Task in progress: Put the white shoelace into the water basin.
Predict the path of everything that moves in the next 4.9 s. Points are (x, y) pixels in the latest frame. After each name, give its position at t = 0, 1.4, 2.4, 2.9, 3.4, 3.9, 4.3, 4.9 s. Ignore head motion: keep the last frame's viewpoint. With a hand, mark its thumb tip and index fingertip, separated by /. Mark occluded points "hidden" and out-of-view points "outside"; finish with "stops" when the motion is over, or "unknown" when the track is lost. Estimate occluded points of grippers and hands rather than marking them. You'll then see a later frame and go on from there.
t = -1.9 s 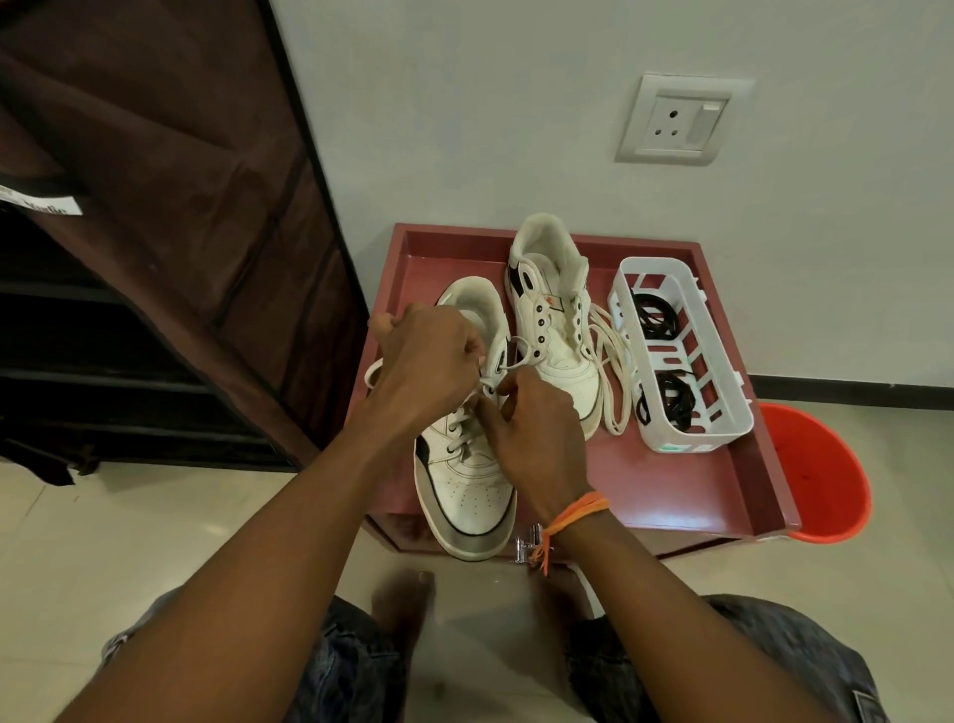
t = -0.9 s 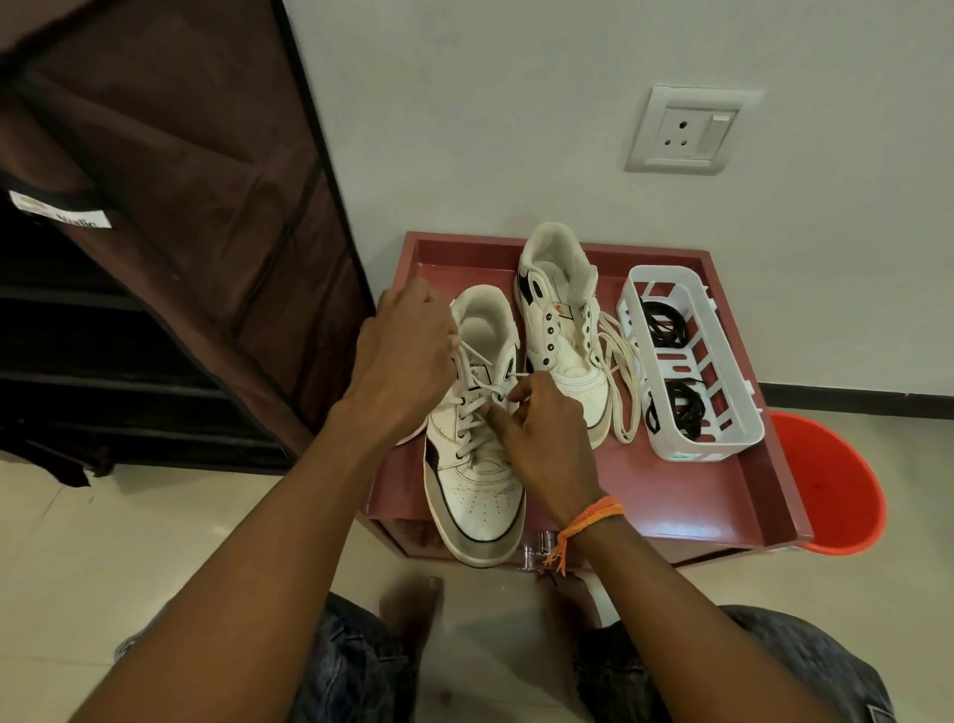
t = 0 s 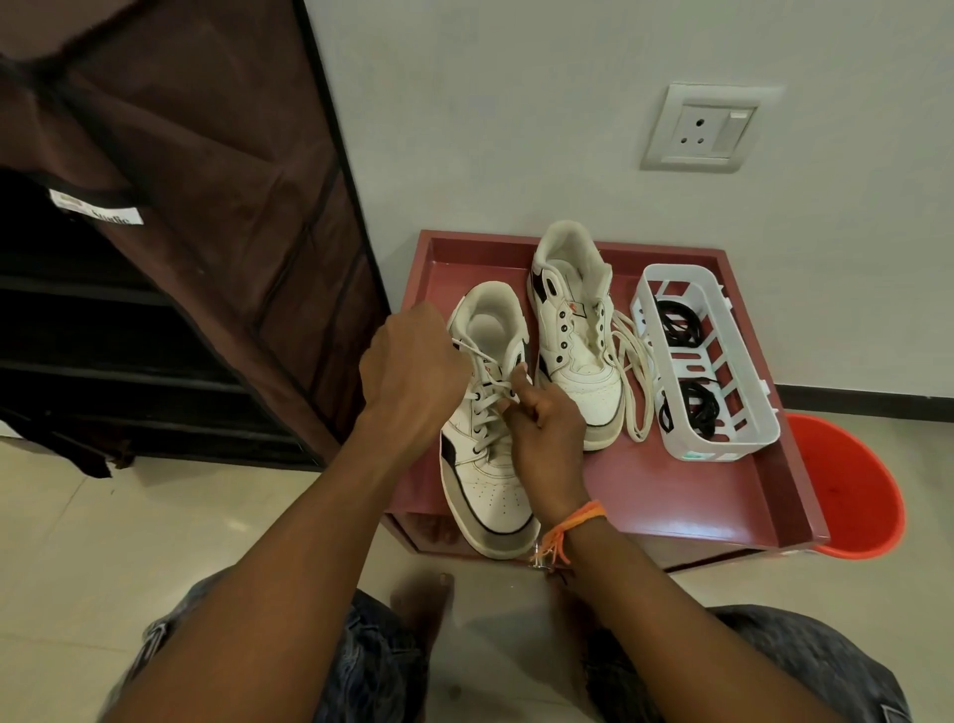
white sneaker with grey toe trim: (486, 420) (492, 419) (512, 420) (507, 416) (495, 417) stops
white shoelace: (483, 398) (486, 398) (514, 392) (501, 388) (497, 387) (501, 387) (485, 382) (486, 383)
left hand: (429, 351)/(437, 360) (456, 337)/(445, 354) (521, 387)/(498, 419) (491, 386)/(487, 415) (490, 375)/(478, 408) (477, 373)/(474, 394) (469, 379)/(473, 396) (471, 388)/(483, 408)
right hand: (509, 397)/(504, 367) (520, 356)/(531, 374) (541, 367)/(528, 382) (522, 371)/(513, 370) (507, 364)/(503, 348) (567, 366)/(559, 375) (502, 370)/(495, 371) (501, 375)/(498, 357)

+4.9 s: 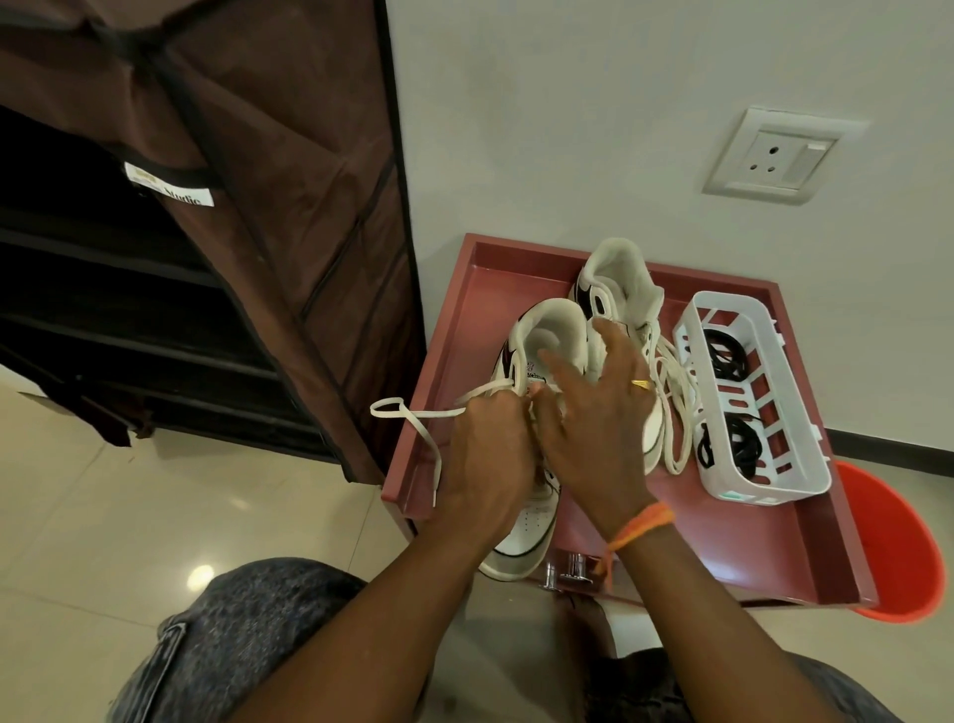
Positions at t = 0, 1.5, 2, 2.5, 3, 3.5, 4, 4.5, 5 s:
white shoelace: (528, 398) (554, 426) (548, 437) (531, 436) (538, 434) (527, 428) (546, 432) (554, 427) (523, 427)
left hand: (511, 401)/(522, 423) (527, 392)/(515, 431) (537, 407)/(531, 425) (495, 427)/(483, 431) (544, 405)/(542, 412) (506, 368)/(508, 368) (527, 400)/(529, 417) (528, 399)/(534, 415) (510, 365)/(489, 379)
right hand: (545, 392)/(543, 373) (646, 423)/(640, 435) (591, 405)/(561, 363) (571, 396)/(559, 385) (572, 397)/(558, 384) (569, 396)/(558, 386) (569, 436)/(582, 414) (657, 403)/(635, 406) (584, 396)/(560, 389)

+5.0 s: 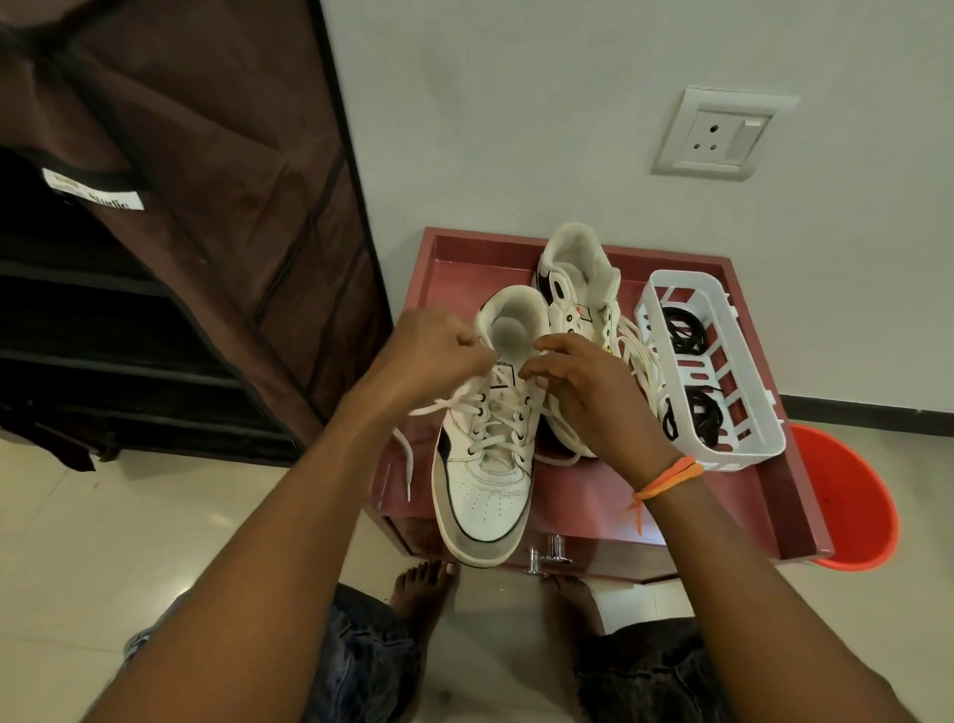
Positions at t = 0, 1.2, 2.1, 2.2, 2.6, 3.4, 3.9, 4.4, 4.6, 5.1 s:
left hand: (472, 354)/(453, 370) (448, 352)/(456, 350) (408, 379)/(407, 390) (401, 422)/(396, 421) (480, 361)/(464, 379) (508, 369)/(467, 367) stops
right hand: (548, 379)/(524, 375) (549, 381)/(526, 378) (544, 381)/(522, 376) (531, 389)/(516, 381) (502, 408)/(504, 399) (502, 402)/(503, 392) (567, 407)/(572, 411) (516, 415)/(517, 400) (517, 403)/(514, 407) (526, 397)/(525, 374)

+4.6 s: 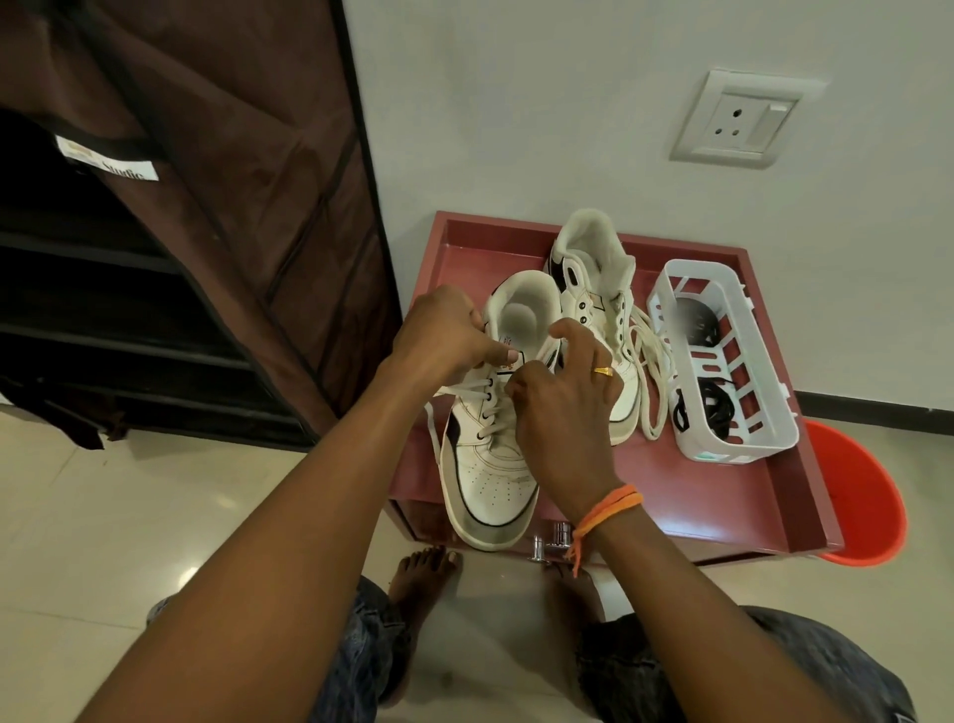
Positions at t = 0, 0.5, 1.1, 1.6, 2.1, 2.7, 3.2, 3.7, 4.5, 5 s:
white shoelace: (498, 408) (503, 411) (515, 404) (504, 409) (515, 406) (519, 425) (523, 427) (496, 419) (504, 412) (521, 413)
left hand: (518, 360)/(477, 352) (515, 359)/(479, 353) (514, 362)/(475, 351) (512, 361)/(480, 353) (506, 362)/(481, 351) (509, 361)/(480, 351) (514, 376)/(488, 363) (504, 346)/(517, 334) (510, 373)/(517, 344) (501, 374)/(515, 354)
right hand: (528, 390)/(525, 393) (538, 384)/(537, 361) (635, 362)/(637, 362) (517, 381)/(516, 378) (579, 369)/(579, 350) (649, 356)/(638, 359) (586, 371)/(581, 372) (512, 409)/(510, 410) (524, 396)/(515, 395) (551, 387)/(547, 393)

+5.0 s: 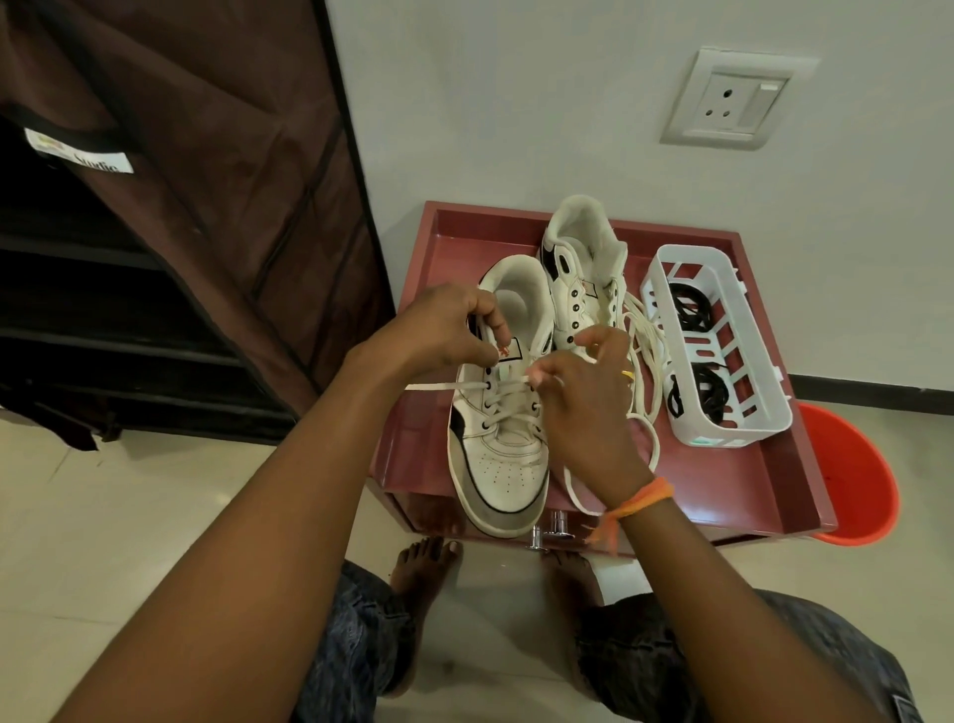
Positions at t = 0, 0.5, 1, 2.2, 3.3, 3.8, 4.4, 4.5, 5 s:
white shoelace: (514, 402) (501, 402) (524, 403) (500, 404) (531, 408) (513, 409) (528, 421) (525, 420) (515, 413)
left hand: (494, 364)/(507, 344) (494, 361)/(515, 344) (495, 362)/(513, 345) (494, 361)/(508, 349) (493, 364)/(509, 348) (494, 364)/(508, 349) (522, 397)/(528, 381) (519, 400)/(525, 386) (479, 414)/(467, 398)
right hand: (545, 375)/(541, 382) (520, 388)/(511, 379) (582, 377)/(581, 370) (518, 389)/(510, 391) (592, 378)/(595, 381) (527, 386)/(518, 382) (590, 362)/(562, 325) (560, 360)/(527, 328) (541, 363)/(524, 353)

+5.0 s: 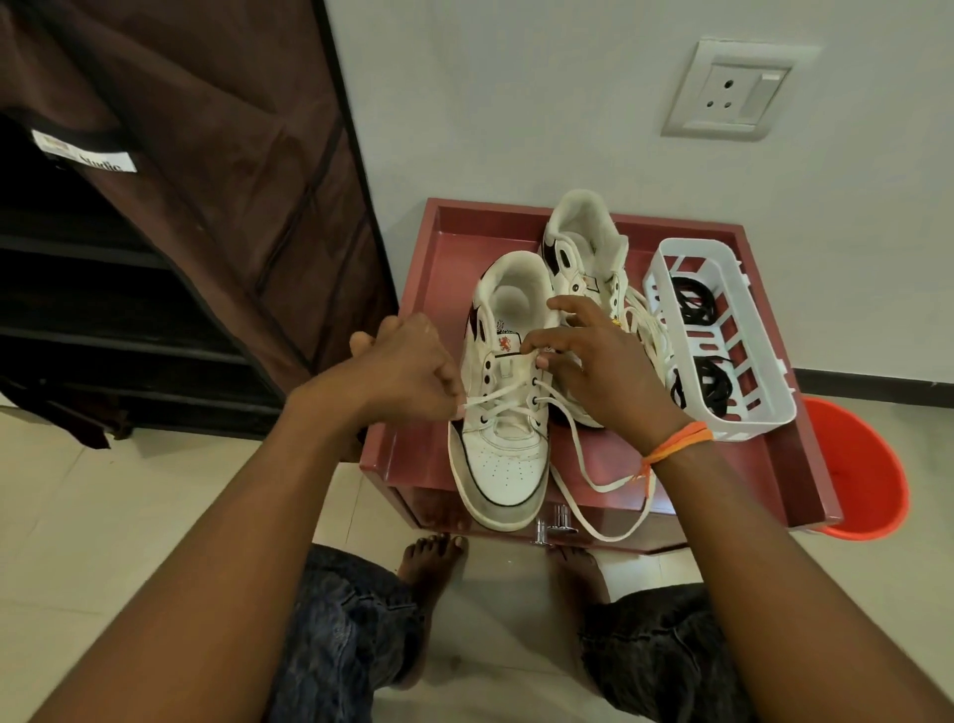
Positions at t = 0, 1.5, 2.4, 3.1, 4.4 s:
left hand: (479, 407)/(468, 392) (407, 302)/(405, 315) (473, 313)/(481, 291) (431, 299)/(429, 319) (512, 396)/(500, 399)

